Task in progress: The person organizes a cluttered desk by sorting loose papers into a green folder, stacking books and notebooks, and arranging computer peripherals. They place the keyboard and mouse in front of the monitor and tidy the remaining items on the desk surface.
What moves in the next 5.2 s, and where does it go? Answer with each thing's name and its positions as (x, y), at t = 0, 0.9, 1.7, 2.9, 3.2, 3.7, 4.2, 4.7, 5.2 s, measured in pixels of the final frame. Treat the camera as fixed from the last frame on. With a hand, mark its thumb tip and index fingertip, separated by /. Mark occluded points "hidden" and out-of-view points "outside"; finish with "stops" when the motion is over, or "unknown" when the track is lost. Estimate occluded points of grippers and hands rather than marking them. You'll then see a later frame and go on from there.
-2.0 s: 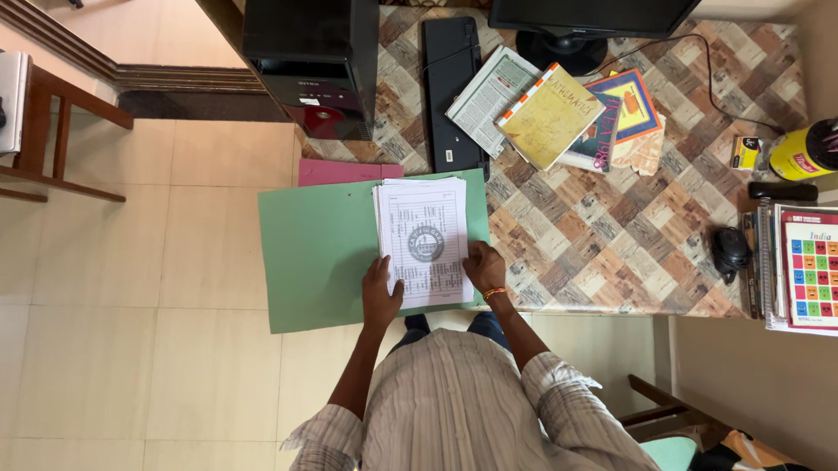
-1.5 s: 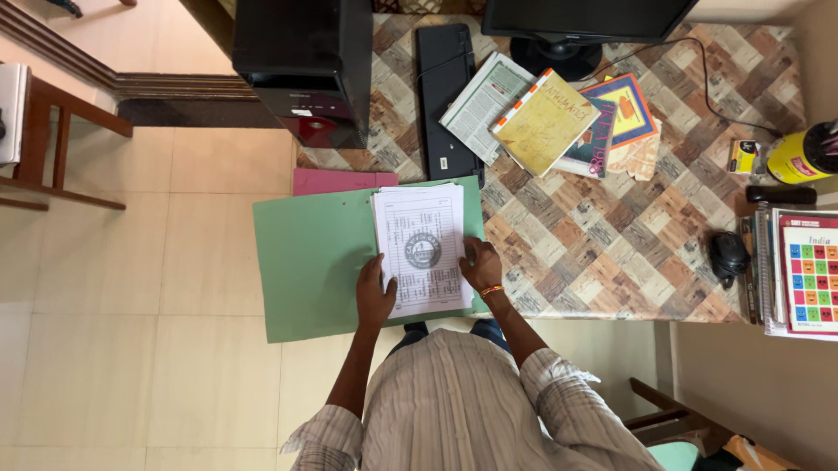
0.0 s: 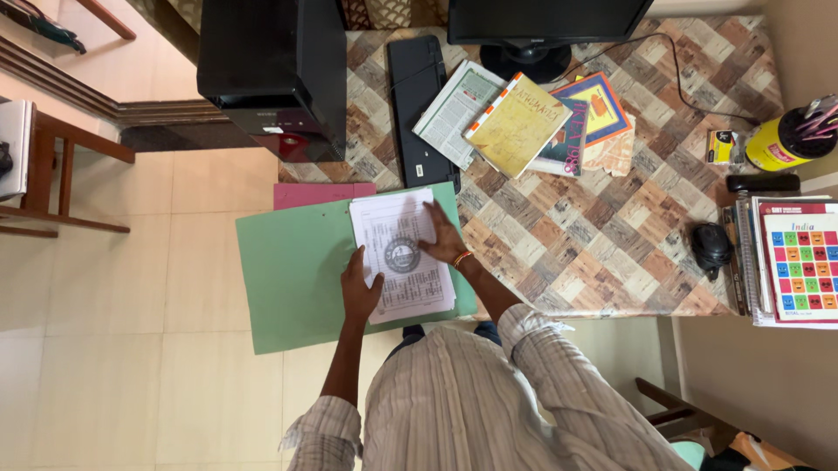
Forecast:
green folder: (351, 267) (351, 267) (349, 264) (346, 266) (349, 265) (376, 264) (389, 256) (385, 256) (389, 274)
left hand: (380, 276)/(361, 248) (387, 303)/(368, 278) (396, 309)/(378, 282) (353, 312)/(339, 293) (280, 317)/(244, 315) (349, 335)/(343, 320) (389, 300)/(373, 282) (368, 311)/(361, 298) (367, 333)/(362, 317)
right hand: (420, 241)/(429, 200) (443, 291)/(444, 261) (454, 291)/(457, 257) (436, 311)/(434, 281) (436, 316)/(435, 285) (432, 299)/(432, 273) (441, 280)/(436, 263) (443, 299)/(448, 287) (448, 316)/(454, 301)

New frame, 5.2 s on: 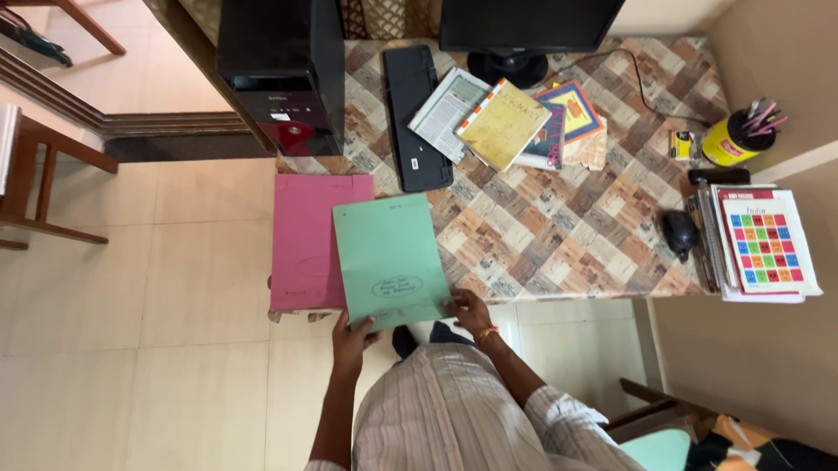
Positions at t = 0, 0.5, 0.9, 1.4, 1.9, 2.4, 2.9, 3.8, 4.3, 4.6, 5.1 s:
green folder: (392, 262) (398, 275) (375, 261) (336, 250) (332, 246) (335, 243) (334, 244) (305, 251) stops
yellow mathematics book: (503, 124) (503, 124) (503, 124) (503, 124) (503, 124) (503, 124) (503, 124) (503, 124) (508, 129) (503, 155) (498, 227)
left hand: (371, 318)/(365, 304) (375, 337)/(359, 306) (341, 326)/(330, 295) (300, 309)/(290, 280) (284, 300)/(276, 269) (284, 290)/(281, 262) (280, 289)/(277, 270) (451, 169)/(445, 145) (468, 151)/(458, 154) (465, 189)/(460, 184) (458, 276)/(451, 259)
right hand: (447, 304)/(451, 292) (455, 310)/(448, 295) (425, 309)/(426, 283) (382, 297)/(390, 273) (378, 292)/(388, 275) (379, 293)/(388, 276) (378, 296)/(387, 281) (501, 203)/(508, 188) (508, 189)/(516, 174) (511, 201)/(506, 193) (508, 267)/(503, 240)

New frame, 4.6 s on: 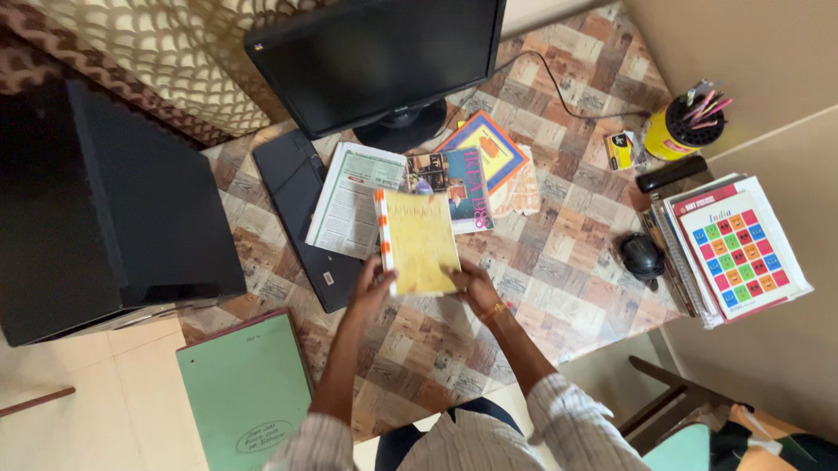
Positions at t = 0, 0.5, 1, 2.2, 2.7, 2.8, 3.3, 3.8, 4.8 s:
yellow mathematics book: (419, 242) (423, 373) outside (771, 333) (783, 254) (782, 252) (786, 253) (772, 255) (769, 247)
left hand: (396, 274)/(391, 265) (407, 408)/(396, 384) outside (710, 372)/(678, 335) (728, 294)/(702, 268) (732, 293)/(705, 267) (752, 297)/(731, 277) (728, 304)/(710, 288) (644, 426)/(633, 405)
right hand: (451, 273)/(445, 258) (458, 385)/(447, 343) outside/(512, 431) (779, 356)/(772, 311) (797, 279)/(787, 248) (789, 276)/(778, 246) (777, 271)/(770, 243) (780, 279)/(783, 250) (677, 402)/(669, 377)

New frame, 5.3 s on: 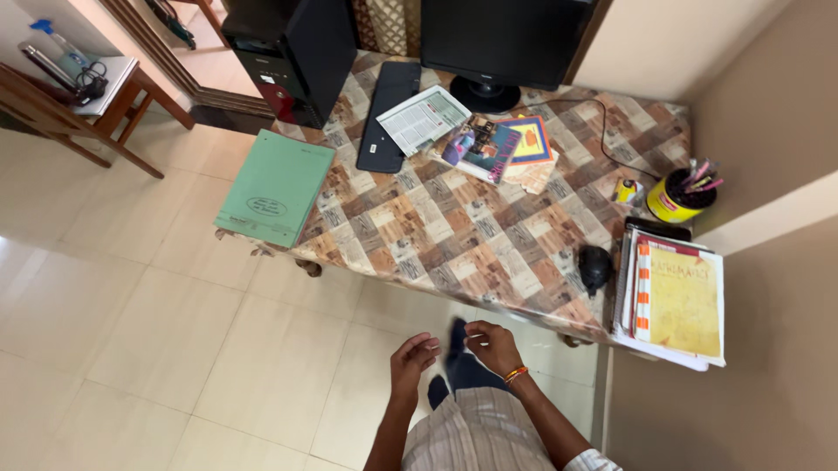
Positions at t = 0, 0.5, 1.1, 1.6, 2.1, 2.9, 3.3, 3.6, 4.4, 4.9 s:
folded newspaper: (423, 120) (423, 120) (423, 120) (418, 125) (400, 130) (388, 218) (406, 277) (400, 275) (556, 276) (651, 283)
left hand: (427, 348)/(429, 336) (389, 278)/(392, 268) (370, 201)/(369, 189) (386, 153)/(381, 139) (362, 166)/(363, 152) (362, 229)/(340, 197) (378, 291)/(383, 278) (374, 289)/(377, 276) (533, 281)/(534, 263) (634, 286)/(634, 258)
right hand: (467, 340)/(467, 328) (428, 261)/(423, 254) (415, 210)/(413, 202) (413, 173)/(416, 162) (411, 179)/(411, 165) (426, 232)/(432, 243) (462, 257)/(457, 260) (429, 311)/(437, 307) (591, 320)/(595, 307) (681, 322)/(686, 313)

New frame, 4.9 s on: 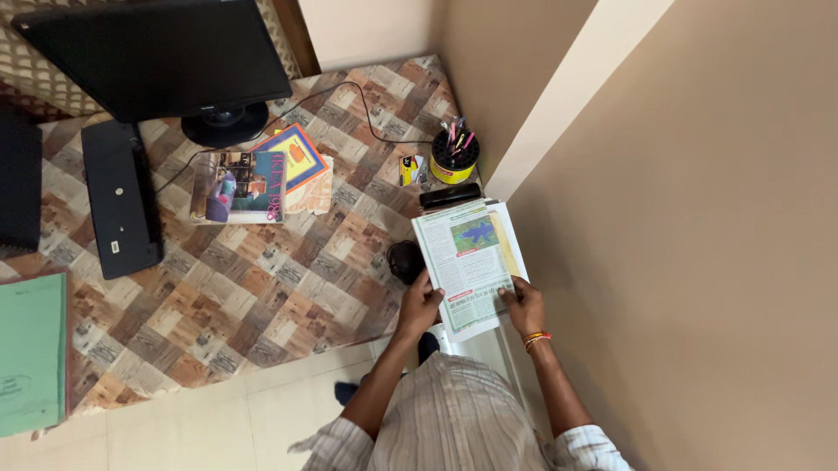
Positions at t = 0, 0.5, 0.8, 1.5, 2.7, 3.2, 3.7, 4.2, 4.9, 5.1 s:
folded newspaper: (466, 266) (474, 258) (475, 257) (482, 253) (482, 253) (482, 253) (482, 253) hidden hidden hidden
worn cream and orange booklet: (313, 194) (313, 194) (313, 194) (311, 200) (336, 260) (365, 311) (430, 282) (485, 263) (488, 256) (483, 253)
left hand: (443, 291)/(435, 260) (453, 280)/(446, 262) (435, 275)/(427, 267) (327, 235)/(313, 215) (302, 277)/(308, 270) (335, 317)/(315, 283) (392, 281)/(360, 242) (461, 276)/(446, 236) (468, 277)/(451, 247) (464, 280)/(448, 254)
right hand: (502, 291)/(504, 279) (508, 277)/(516, 268) (489, 256)/(496, 238) (337, 219)/(334, 212) (340, 296)/(344, 302) (404, 352)/(406, 357) (458, 324)/(458, 329) (505, 293)/(511, 304) (510, 287)/(526, 291) (509, 284)/(531, 290)

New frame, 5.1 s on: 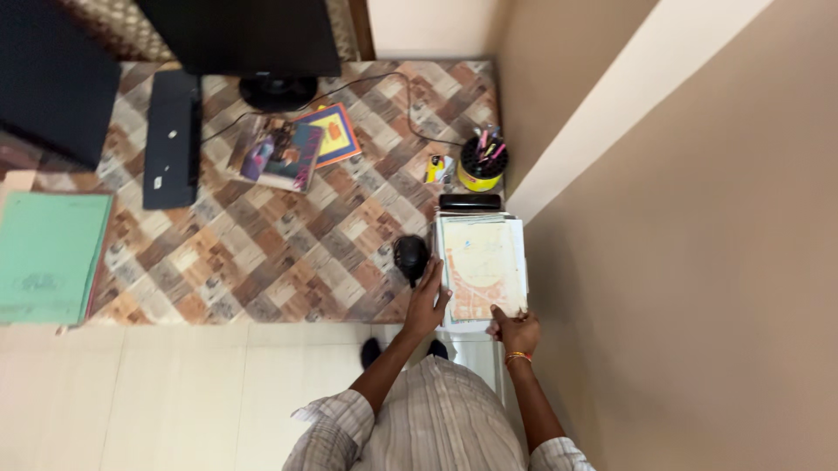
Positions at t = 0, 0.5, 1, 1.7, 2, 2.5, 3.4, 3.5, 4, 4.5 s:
worn cream and orange booklet: (477, 268) (474, 267) (459, 266) stops
orange-bordered blue and yellow book: (329, 135) (329, 135) (329, 135) (329, 135) (329, 135) (321, 140) (292, 163) (296, 180) (230, 242) (307, 297)
magazine with pink title: (276, 152) (276, 152) (276, 152) (276, 152) (268, 156) (268, 170) stops
left hand: (449, 290)/(439, 260) (372, 304)/(363, 277) (278, 328)/(270, 303) (270, 227)/(260, 203) (305, 160)/(300, 139) (315, 139)/(311, 116) (273, 159)/(274, 150) (262, 170)/(262, 163) (189, 229)/(191, 221) (268, 305)/(267, 281)
right hand: (493, 305)/(514, 316) (465, 307)/(474, 324) (330, 325)/(332, 326) (338, 230)/(339, 219) (341, 178)/(347, 168) (338, 172)/(354, 153) (349, 205)/(352, 198) (341, 209)/(344, 200) (286, 279)/(288, 262) (355, 332)/(363, 311)

